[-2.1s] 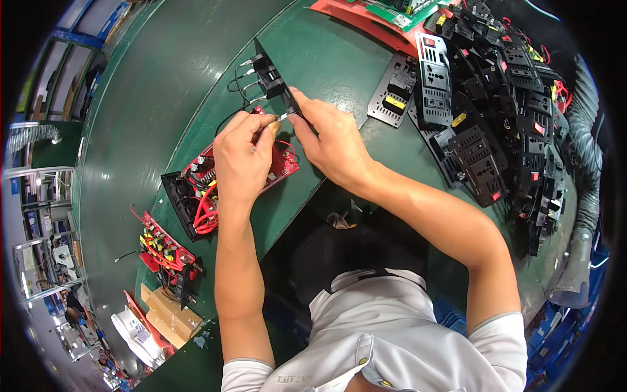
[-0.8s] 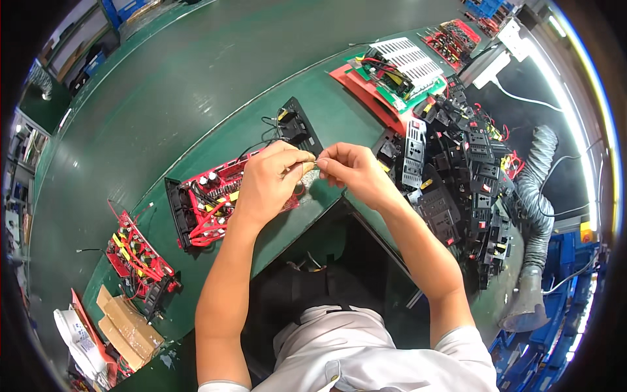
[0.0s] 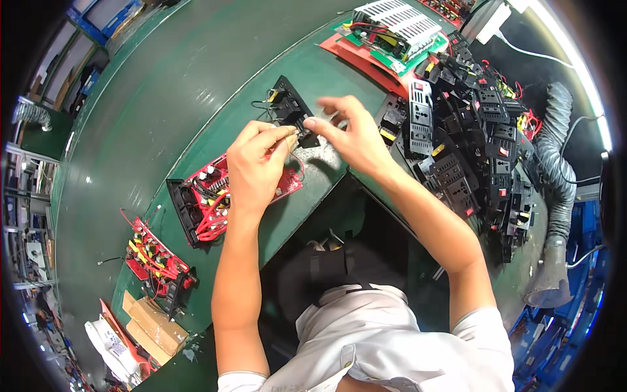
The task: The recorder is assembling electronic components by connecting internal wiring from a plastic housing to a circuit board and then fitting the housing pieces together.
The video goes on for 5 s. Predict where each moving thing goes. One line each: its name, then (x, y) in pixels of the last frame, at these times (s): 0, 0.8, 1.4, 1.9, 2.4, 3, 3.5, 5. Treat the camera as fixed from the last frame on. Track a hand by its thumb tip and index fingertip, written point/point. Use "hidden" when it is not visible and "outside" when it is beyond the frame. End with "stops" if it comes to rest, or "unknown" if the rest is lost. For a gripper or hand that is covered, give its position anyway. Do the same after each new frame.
red circuit board with black end plate: (231, 193) (231, 193) (231, 193) (231, 193) (231, 193) (192, 102) (165, 118) (102, 265)
black plastic socket panel: (293, 111) (287, 101) (285, 102) (284, 105) (295, 113) (246, 67) (101, 222) (101, 222)
black plastic socket panel: (391, 122) (391, 122) (391, 122) (391, 122) (391, 122) (391, 122) (391, 122) (388, 135)
left hand: (289, 140)/(291, 128) (286, 146)/(285, 135) (286, 147)/(284, 136) (289, 146)/(288, 137) (186, 207)/(157, 179) (144, 127)/(143, 113) (173, 114)/(151, 101) (231, 137)/(219, 123)
right hand: (307, 124)/(323, 105) (307, 142)/(304, 113) (306, 140)/(302, 110) (304, 144)/(300, 114) (314, 117)/(315, 104) (325, 123)/(325, 110) (305, 130)/(308, 111) (405, 129)/(387, 123)

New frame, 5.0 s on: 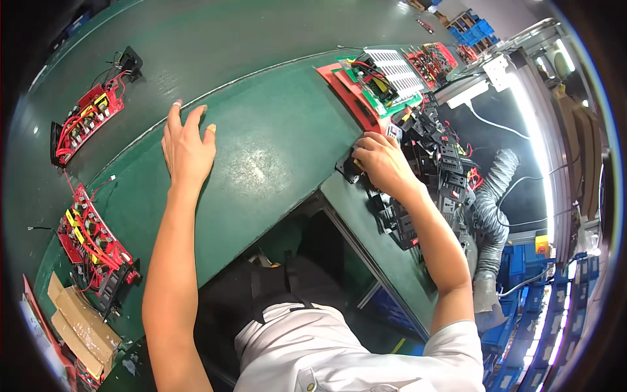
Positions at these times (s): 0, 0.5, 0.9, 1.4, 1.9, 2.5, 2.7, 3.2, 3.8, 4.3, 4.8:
red circuit board with black end plate: (96, 245) (96, 245) (96, 245) (96, 245) (96, 245) (91, 244) (86, 243) (127, 166) (204, 178) stops
black plastic socket panel: (355, 165) (351, 163) (352, 163) (296, 150) (317, 123) (298, 128) (291, 130) (313, 121) (324, 120) (332, 111) (298, 116)
left hand: (207, 126)/(199, 108) (221, 125)/(218, 106) (227, 126)/(224, 108) (280, 165)/(284, 141) (223, 179)/(196, 143) (93, 263)/(73, 271) (91, 268)/(67, 272) (89, 231)/(52, 198) (155, 160)/(143, 111) (263, 118)/(262, 113) (269, 118)/(273, 110)
right hand: (370, 163)/(355, 154) (361, 172)/(350, 162) (363, 169)/(351, 156) (335, 139)/(315, 114) (319, 128)/(323, 103) (291, 136)/(299, 107) (286, 137)/(296, 107) (321, 115)/(308, 105) (329, 114)/(316, 109) (336, 107)/(325, 101) (300, 121)/(290, 105)

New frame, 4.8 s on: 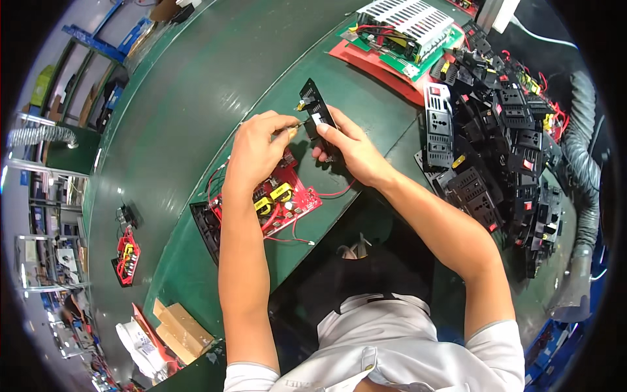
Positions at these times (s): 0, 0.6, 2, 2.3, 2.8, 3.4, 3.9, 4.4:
black plastic socket panel: (319, 118) (314, 119) (311, 122) (306, 126) (304, 131) (322, 122) (318, 123) (313, 123)
left hand: (291, 132)/(293, 121) (287, 128)/(290, 120) (274, 120)/(278, 112) (279, 129)/(280, 123) (281, 126)/(279, 124) (220, 153)/(214, 136) (202, 183)/(209, 169) (193, 186)/(191, 158)
right hand: (320, 124)/(311, 108) (311, 132)/(312, 102) (311, 138)/(305, 110) (308, 140)/(302, 112) (305, 146)/(297, 119) (319, 129)/(312, 117) (316, 132)/(309, 119) (309, 131)/(304, 113)

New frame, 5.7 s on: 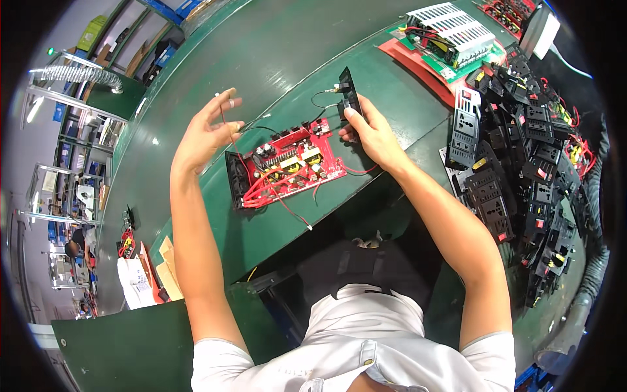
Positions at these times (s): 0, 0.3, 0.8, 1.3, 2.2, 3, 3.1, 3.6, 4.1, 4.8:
left hand: (237, 129)/(237, 93) (216, 145)/(222, 126) (241, 137)/(244, 123) (320, 122)/(322, 113) (330, 127)/(332, 121) (317, 102)/(320, 93) (319, 105)/(324, 97) (319, 103)/(320, 95) (318, 101)/(321, 94) (303, 101)/(301, 80)
right hand: (346, 109)/(344, 95) (346, 108)/(344, 95) (343, 117)/(343, 101) (350, 104)/(344, 100) (343, 112)/(342, 99) (342, 114)/(343, 90) (340, 116)/(344, 87) (337, 122)/(344, 82) (339, 125)/(341, 85) (356, 118)/(359, 78)

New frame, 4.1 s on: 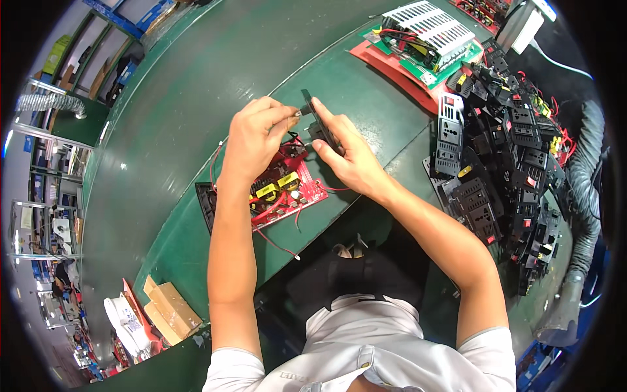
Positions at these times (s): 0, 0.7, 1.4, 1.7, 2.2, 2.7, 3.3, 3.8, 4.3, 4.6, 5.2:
left hand: (291, 119)/(294, 110) (275, 123)/(272, 98) (281, 136)/(281, 109) (317, 156)/(326, 140) (350, 179)/(355, 162) (357, 174)/(360, 165) (321, 142)/(321, 131) (318, 161)/(319, 149) (317, 160)/(319, 150) (322, 160)/(319, 152) (313, 154)/(301, 105)
right hand: (315, 144)/(315, 99) (334, 133)/(335, 91) (326, 164)/(321, 160) (346, 162)/(339, 143) (362, 166)/(361, 162) (371, 163)/(374, 167) (343, 136)/(354, 118) (338, 151)/(332, 133) (335, 155)/(330, 135) (336, 159)/(330, 134) (344, 140)/(348, 120)

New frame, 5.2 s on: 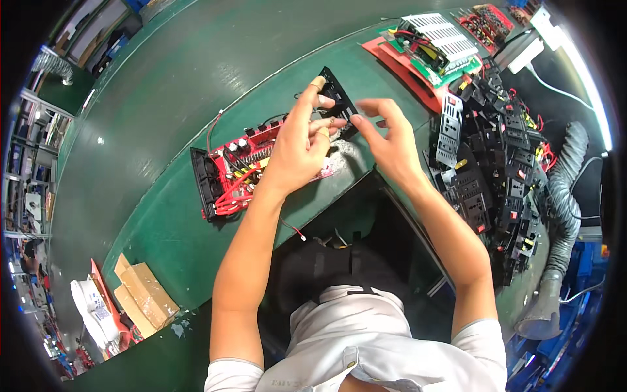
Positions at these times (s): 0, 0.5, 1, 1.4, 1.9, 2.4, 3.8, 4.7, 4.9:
red circuit board with black end plate: (259, 167) (259, 167) (259, 167) (259, 167) (259, 167) (259, 167) (257, 167) (252, 147) (218, 99)
black plastic socket panel: (338, 101) (338, 101) (338, 101) (331, 93) (332, 94) (331, 103) (351, 102) (338, 102) (287, 63)
left hand: (324, 129)/(320, 80) (336, 134)/(341, 117) (327, 131)/(330, 121) (325, 137)/(325, 127) (324, 136)/(324, 126) (330, 142)/(330, 134) (233, 174)/(207, 138) (211, 152)/(190, 123) (176, 112)/(161, 95)
right hand: (354, 121)/(360, 103) (348, 124)/(348, 134) (347, 121)/(360, 100) (346, 132)/(344, 110) (343, 135)/(342, 111) (344, 142)/(342, 118) (369, 122)/(370, 104) (358, 129)/(367, 101) (353, 130)/(366, 99)

